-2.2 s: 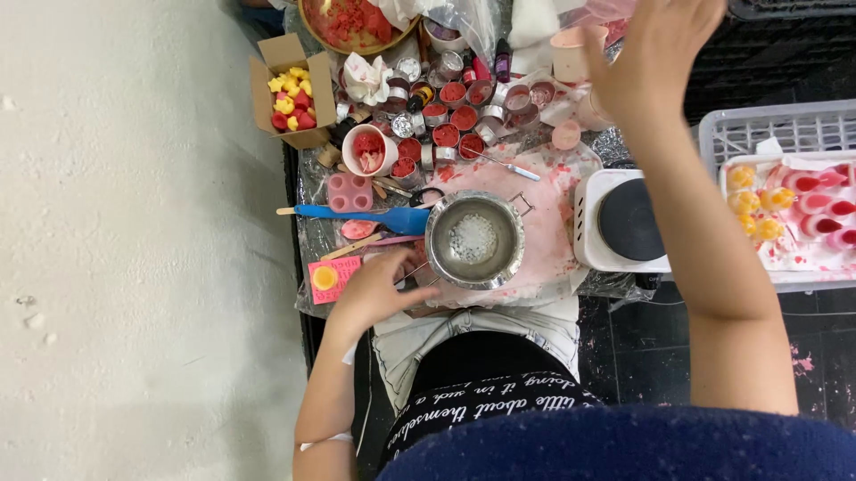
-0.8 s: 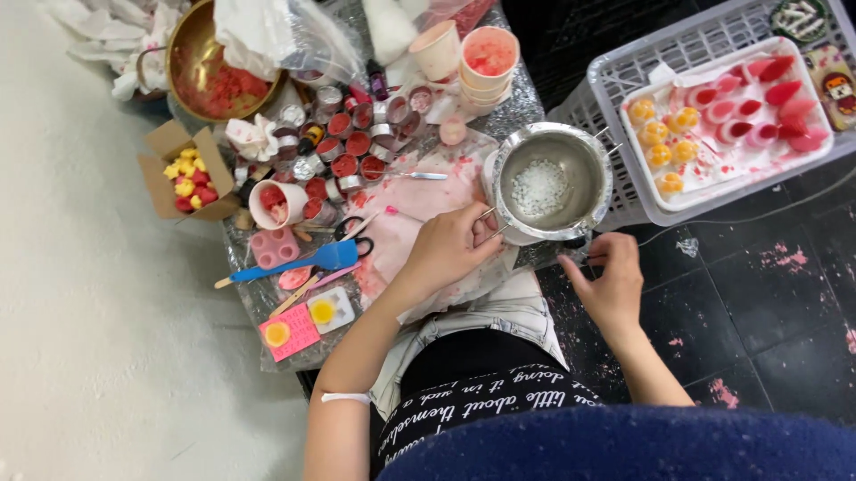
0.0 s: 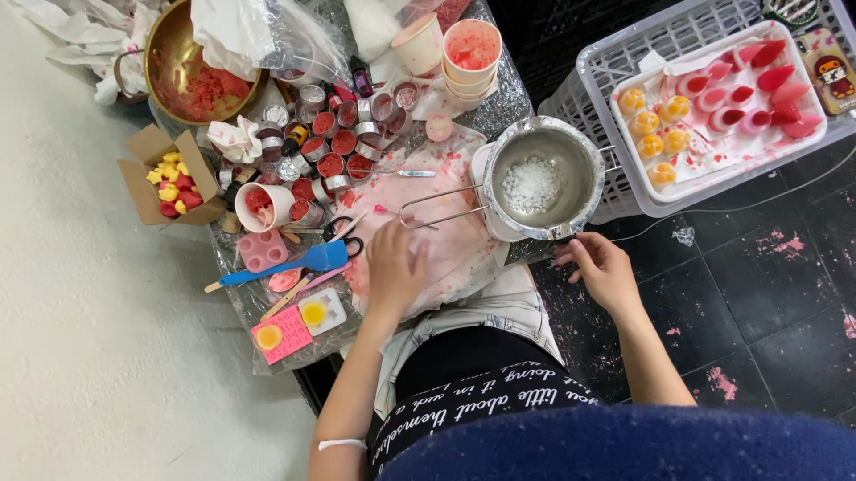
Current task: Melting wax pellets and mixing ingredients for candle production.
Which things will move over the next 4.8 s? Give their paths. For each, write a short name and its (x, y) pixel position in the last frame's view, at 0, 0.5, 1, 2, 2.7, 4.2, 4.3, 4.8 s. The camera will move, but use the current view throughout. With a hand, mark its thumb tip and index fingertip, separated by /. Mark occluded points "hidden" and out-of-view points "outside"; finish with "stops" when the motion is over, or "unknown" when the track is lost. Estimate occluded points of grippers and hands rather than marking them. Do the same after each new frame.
blue silicone spatula: (296, 265) (296, 265) (296, 265) (286, 278) (306, 302) (200, 280) (199, 275) (195, 275)
left hand: (422, 245)/(415, 226) (442, 270)/(423, 226) (385, 262)/(387, 242) (296, 287)/(293, 267) (323, 310)/(322, 286) (221, 273)/(211, 258) stops
right hand: (574, 243)/(569, 237) (582, 238)/(555, 245) (573, 236)/(565, 242) (387, 291)/(387, 278) (359, 288)/(350, 273) (244, 229)/(239, 222) (240, 220)/(236, 212) (248, 227)/(239, 219)

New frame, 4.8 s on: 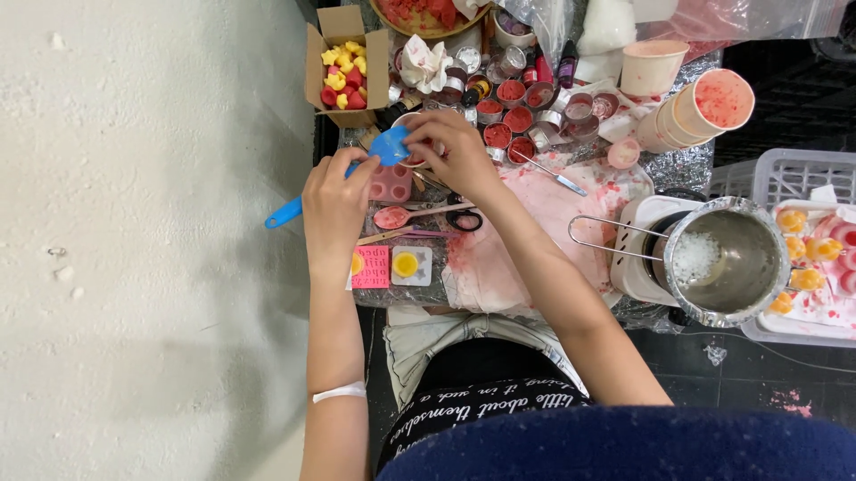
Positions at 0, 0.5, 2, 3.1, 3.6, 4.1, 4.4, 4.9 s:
blue silicone spatula: (350, 172) (362, 172) (455, 271) (448, 271) (449, 273) (447, 285) (452, 292) (456, 281)
paper cup with red wax scraps: (415, 139) (419, 139) (505, 271) stops
left hand: (369, 178)/(374, 159) (375, 183)/(381, 163) (457, 282)/(472, 261) (454, 285)/(470, 265) (457, 279)/(453, 261) (462, 283)/(454, 265) (470, 290)/(458, 270) (472, 278)/(468, 269)
right hand: (411, 153)/(411, 142) (437, 132)/(445, 114) (500, 280)/(500, 269) (498, 275)/(500, 252) (511, 284)/(507, 271) (526, 246)/(519, 228) (547, 194)/(548, 167) (536, 259)/(537, 252)

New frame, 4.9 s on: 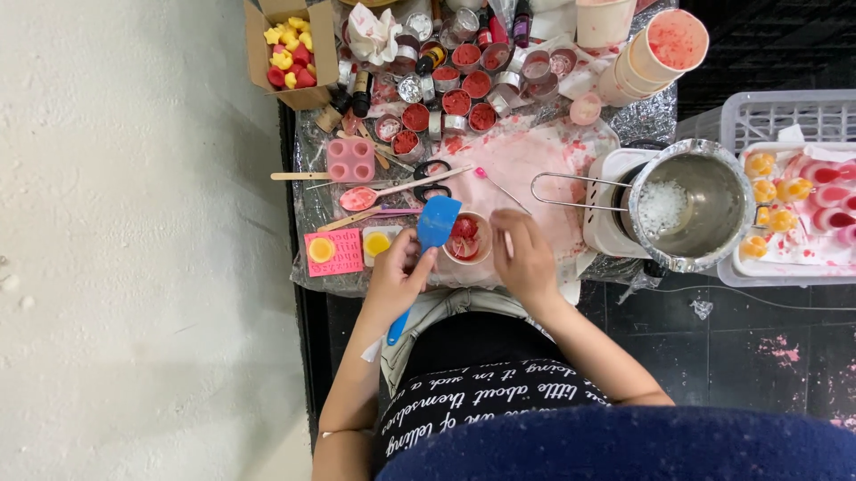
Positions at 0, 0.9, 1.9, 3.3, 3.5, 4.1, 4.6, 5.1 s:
blue silicone spatula: (420, 258) (427, 266) (433, 272) (438, 279) (438, 279) (438, 280) (437, 284) (429, 283)
thin metal scraper tool: hidden (522, 195) (470, 250) (469, 248) (472, 254) (476, 254) (480, 246) (474, 256)
left hand: (435, 253)/(431, 244) (440, 258)/(439, 244) (445, 261)/(441, 240) (446, 272)/(449, 251) (447, 273)/(453, 253) (447, 273)/(460, 264) (446, 279)/(456, 274) (436, 265)/(449, 272)
right hand: (497, 226)/(497, 219) (539, 218)/(520, 214) (501, 267)/(484, 248) (479, 255)/(472, 249) (483, 258)/(481, 259) (483, 259)/(480, 257) (487, 251)/(487, 255) (483, 260)/(477, 257)

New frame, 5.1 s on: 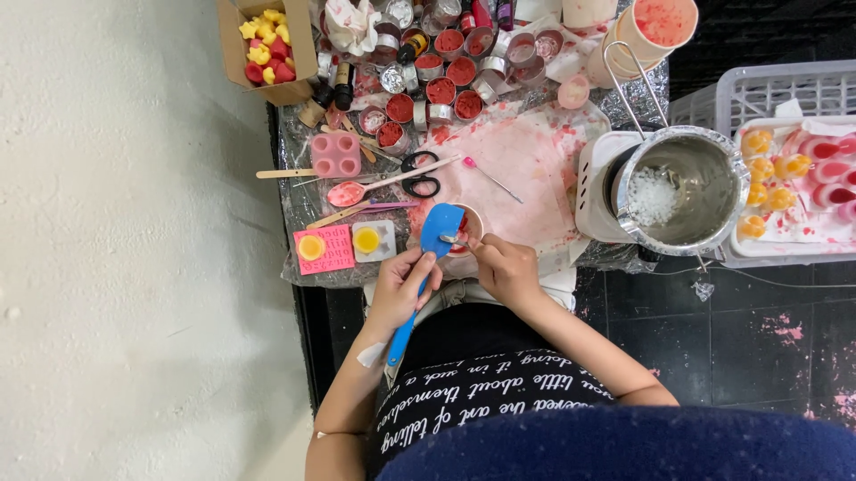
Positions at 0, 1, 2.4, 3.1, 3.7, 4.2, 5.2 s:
left hand: (430, 255)/(443, 262) (433, 260)/(448, 264) (442, 265)/(456, 254) (441, 254)/(453, 250) (438, 257)/(452, 253) (435, 255)/(450, 250) (439, 258)/(413, 206)

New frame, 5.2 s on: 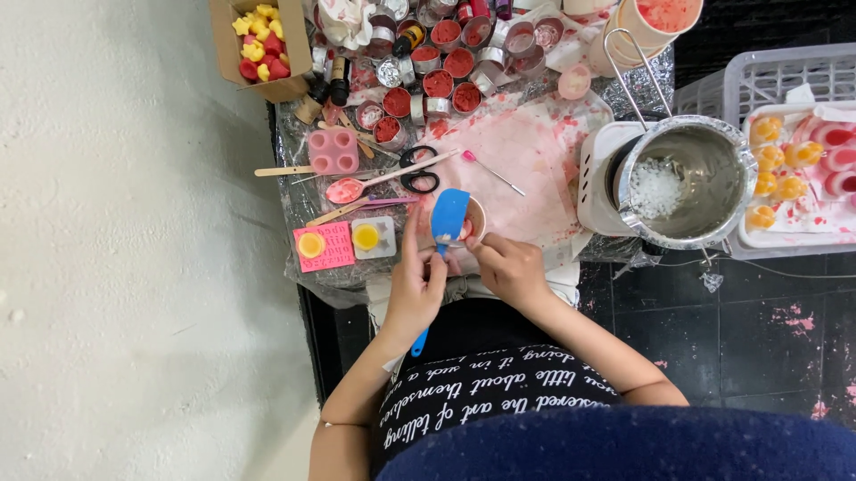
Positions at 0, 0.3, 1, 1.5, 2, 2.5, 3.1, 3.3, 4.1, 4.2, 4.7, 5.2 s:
blue silicone spatula: (437, 261) (436, 256) (421, 251) (432, 261) (431, 268) (433, 267) (437, 265) (441, 267) (442, 266) (441, 264) (434, 266) (423, 264)
thin metal scraper tool: (463, 243) (481, 230) (491, 232) (476, 237) (479, 229) (472, 237) (467, 242) (472, 234) (469, 234) (468, 232) (487, 223) (488, 221)
left hand: (440, 254)/(413, 202) (439, 253)/(418, 206) (432, 249)/(421, 229) (440, 253)/(450, 259) (439, 259)/(452, 263) (443, 259)/(452, 262) (447, 259)/(451, 261) (451, 260)/(447, 257) (451, 259)/(448, 253) (450, 259)/(447, 251) (444, 263)/(442, 259) (435, 259)/(434, 260)
right hand: (481, 251)/(470, 244) (488, 235)/(490, 236) (493, 237)/(492, 229) (488, 241)/(484, 240) (493, 239)/(486, 234) (488, 239)/(481, 237) (481, 245)/(477, 243) (487, 239)/(479, 236) (482, 240)/(475, 237) (481, 238)/(476, 236) (490, 227)/(495, 229) (494, 227)/(500, 227)

